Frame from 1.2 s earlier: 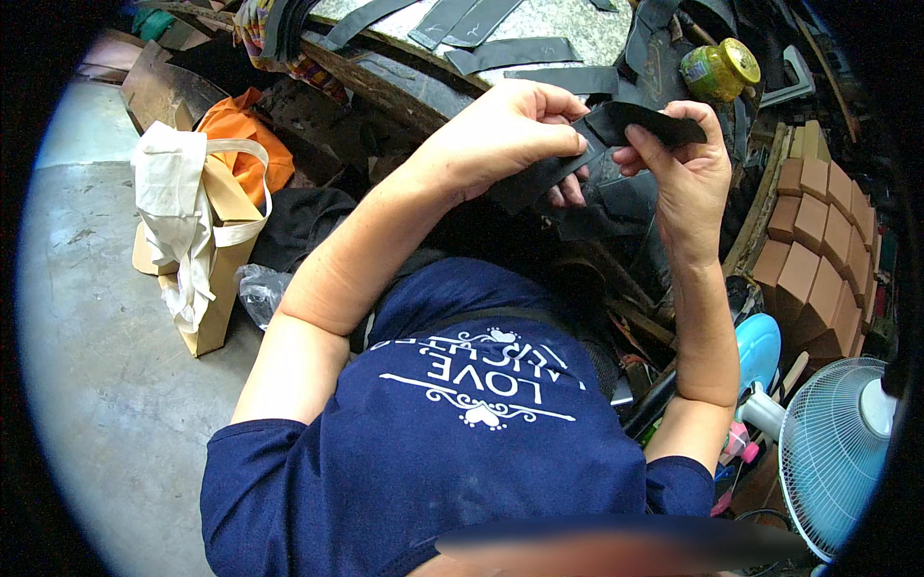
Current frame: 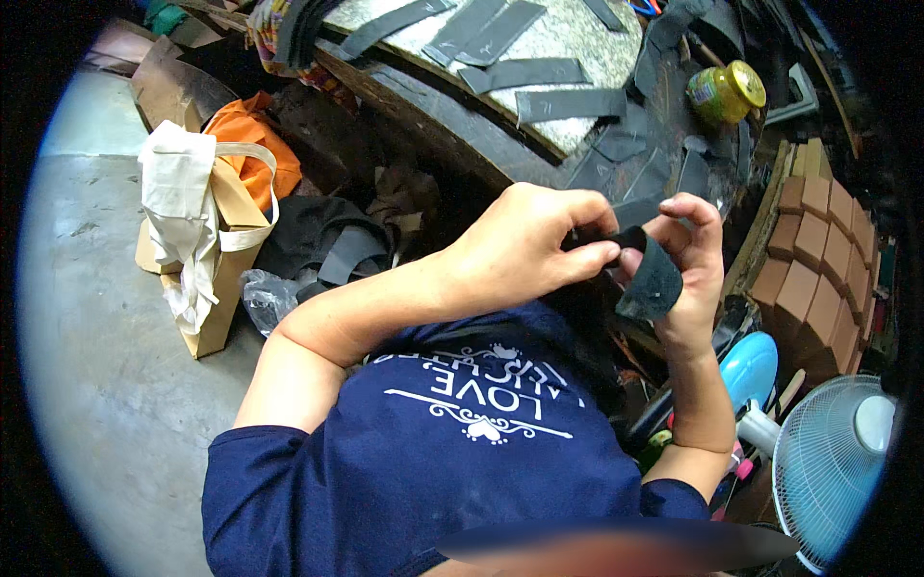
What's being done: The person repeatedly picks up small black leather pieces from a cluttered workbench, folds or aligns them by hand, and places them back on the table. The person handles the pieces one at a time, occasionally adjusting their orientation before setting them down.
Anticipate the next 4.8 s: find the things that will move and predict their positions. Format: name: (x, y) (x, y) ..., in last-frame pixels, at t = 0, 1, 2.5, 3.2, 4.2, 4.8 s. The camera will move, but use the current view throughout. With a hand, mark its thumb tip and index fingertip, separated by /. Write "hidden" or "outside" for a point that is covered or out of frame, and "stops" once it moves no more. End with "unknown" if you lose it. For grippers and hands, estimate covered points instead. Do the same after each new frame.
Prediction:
black leather strip: (647, 267) (628, 188) (596, 203) (599, 210) (621, 219) (646, 163)
black leather strip: (570, 104) (570, 104) (584, 143) (596, 144) (619, 157) (500, 203)
left hand: (608, 253)/(603, 237) (549, 103)/(541, 88) (587, 132)/(609, 117) (598, 154)/(610, 121) (615, 186)/(623, 143) (606, 147)/(618, 132)
right hand: (616, 257)/(658, 199) (673, 151)/(650, 144) (606, 184)/(632, 164) (606, 181)/(633, 163) (631, 187)/(631, 193) (713, 188)/(699, 182)

